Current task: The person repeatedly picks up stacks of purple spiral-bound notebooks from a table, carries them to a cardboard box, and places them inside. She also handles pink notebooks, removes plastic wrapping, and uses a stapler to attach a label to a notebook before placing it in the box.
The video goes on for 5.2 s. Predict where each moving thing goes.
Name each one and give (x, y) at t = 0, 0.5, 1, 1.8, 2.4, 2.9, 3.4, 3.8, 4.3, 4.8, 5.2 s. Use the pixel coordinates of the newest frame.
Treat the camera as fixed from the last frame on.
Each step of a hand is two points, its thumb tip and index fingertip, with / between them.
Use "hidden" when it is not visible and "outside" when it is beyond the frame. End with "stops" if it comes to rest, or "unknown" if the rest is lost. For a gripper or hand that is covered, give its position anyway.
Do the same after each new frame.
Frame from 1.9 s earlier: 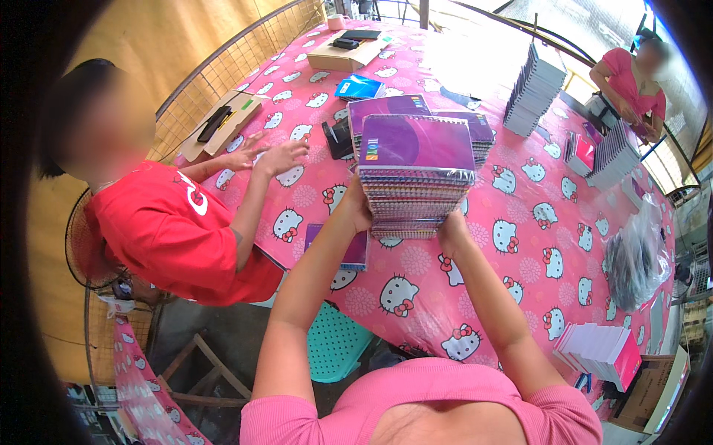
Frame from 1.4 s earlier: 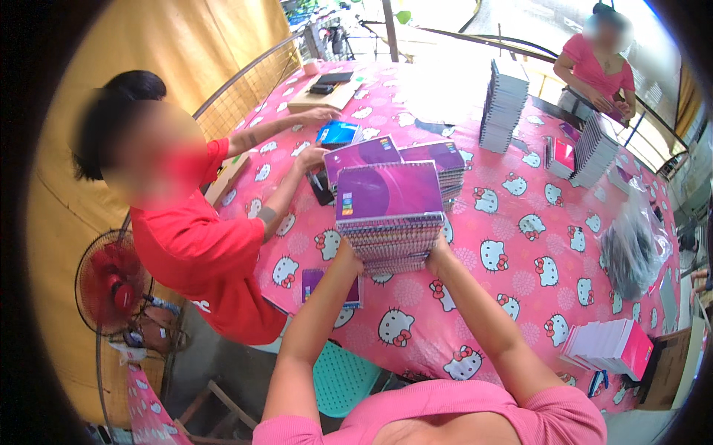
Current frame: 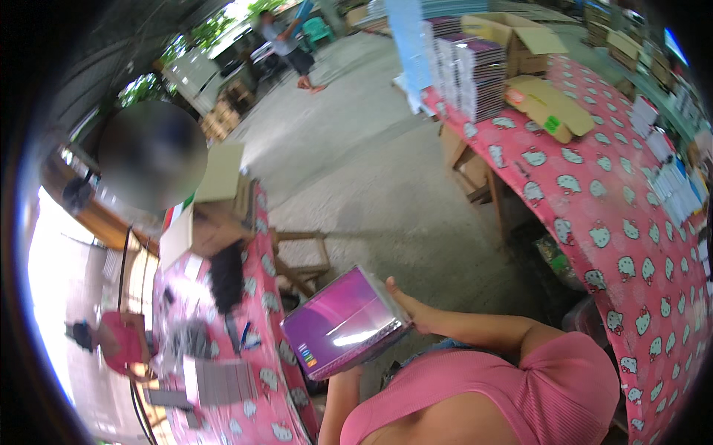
tall stack of purple spiral notebooks: (345, 323) (477, 159) (510, 104) (498, 92) stops
left hand: (332, 322)/(344, 313) (446, 166)/(460, 167) (480, 111)/(499, 113) (463, 112)/(476, 121) (396, 249)/(399, 250) (335, 394)/(337, 388) outside outside outside outside outside
right hand: (391, 277)/(371, 298) (499, 160)/(482, 165) (521, 118)/(513, 116) (536, 126)/(528, 127) (414, 197)/(416, 201) (340, 349)/(341, 350) outside outside outside outside outside

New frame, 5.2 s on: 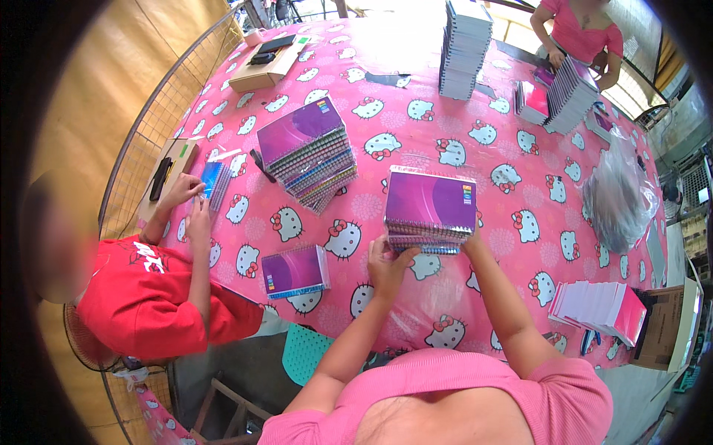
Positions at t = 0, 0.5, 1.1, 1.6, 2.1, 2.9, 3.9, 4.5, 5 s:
stack of purple spiral notebooks: (430, 208) (429, 222) (447, 220) (447, 220) (416, 241) (455, 358) outside outside outside
wrapped pack of purple notebooks with blue spiral: (295, 271) (295, 271) (298, 262) (371, 240) (421, 202) (479, 346) outside outside hidden
left hand: (417, 249)/(399, 234) (371, 187)/(405, 201) (265, 263)/(267, 262) (311, 246)/(323, 241) (363, 187)/(388, 196) (457, 316)/(475, 331) outside outside unknown
right hand: (465, 196)/(447, 199) (488, 198)/(455, 204) (371, 292)/(375, 269) (419, 289)/(439, 232) (500, 214)/(473, 217) (510, 331)/(477, 311) outside outside unknown

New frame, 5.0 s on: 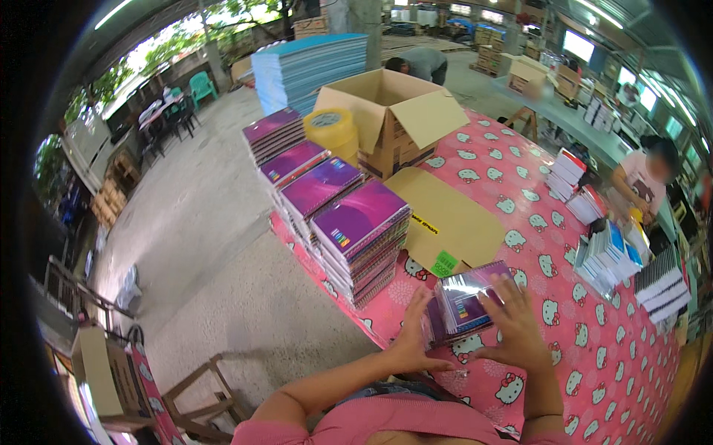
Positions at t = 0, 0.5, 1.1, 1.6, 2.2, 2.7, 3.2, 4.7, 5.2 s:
stack of purple spiral notebooks: (457, 320) (460, 326) (460, 326) (460, 326) (460, 326) (460, 326) (442, 320) hidden hidden
wrapped pack of purple notebooks with blue spiral: (477, 296) (553, 281) (298, 173) (318, 160) stops
wrapped pack of purple notebooks: hidden (465, 314) (283, 132) (296, 133) (285, 139) stops
wrapped pack of purple notebooks: hidden hidden (429, 310) (429, 310) (459, 319) (355, 196) (363, 190) stops
left hand: (450, 358)/(426, 291) (451, 351)/(452, 307) (289, 149)/(266, 137) (282, 149)/(274, 128) (321, 179)/(296, 147) (338, 242)/(303, 178) (371, 251)/(317, 222) outside unknown
right hand: (483, 331)/(496, 285) (542, 307)/(567, 287) (336, 204)/(304, 174) (346, 196)/(321, 157) (455, 351)/(469, 315) (377, 257)/(368, 187) (443, 326)/(477, 312) outside unknown

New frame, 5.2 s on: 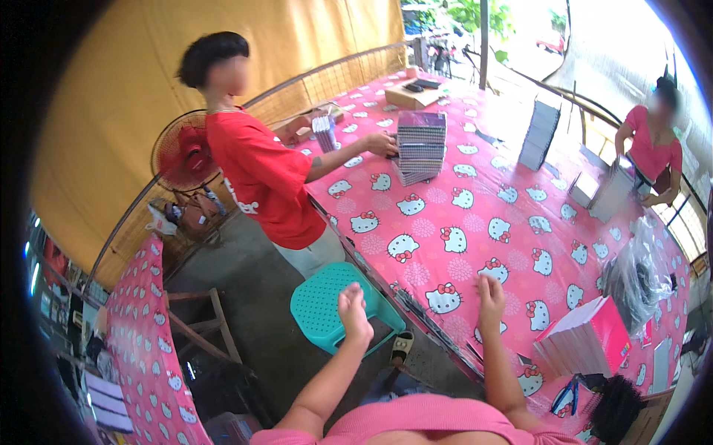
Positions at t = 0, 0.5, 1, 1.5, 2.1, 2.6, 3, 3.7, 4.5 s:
tall stack of purple spiral notebooks: (421, 145) (421, 145) (417, 143) (418, 149) (457, 304) outside hidden hidden hidden
left hand: (360, 292)/(356, 287) (383, 176)/(383, 189) (388, 162)/(405, 166) (396, 170)/(407, 171) (459, 289)/(464, 308) outside outside unknown
right hand: (483, 280)/(479, 276) (464, 172)/(451, 175) (449, 159)/(438, 167) (434, 160)/(426, 164) (498, 325)/(485, 305) outside unknown

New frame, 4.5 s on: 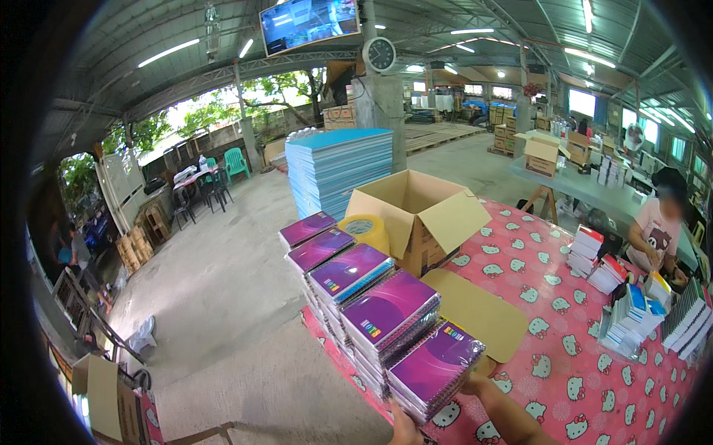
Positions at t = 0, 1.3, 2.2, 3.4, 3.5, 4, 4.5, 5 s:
left hand: (392, 398)/(412, 388) (371, 395)/(378, 383) outside unknown
right hand: (447, 362)/(438, 362) (462, 437)/(464, 426) outside unknown

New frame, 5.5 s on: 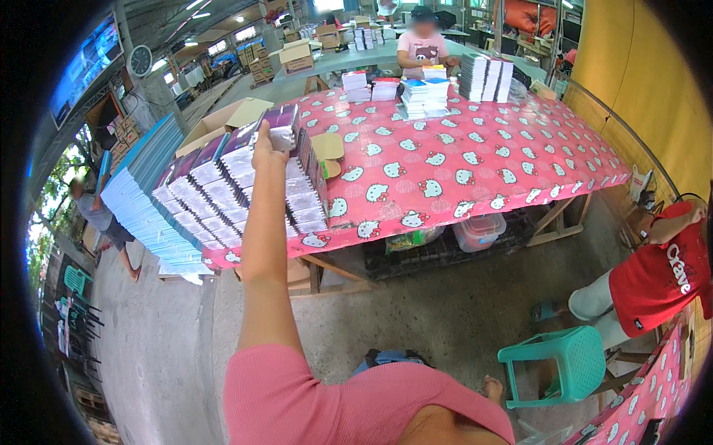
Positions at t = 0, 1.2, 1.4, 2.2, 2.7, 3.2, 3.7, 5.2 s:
left hand: (271, 119)/(275, 128) outside outside unknown
right hand: (486, 378)/(486, 381) outside/(577, 444) outside unknown

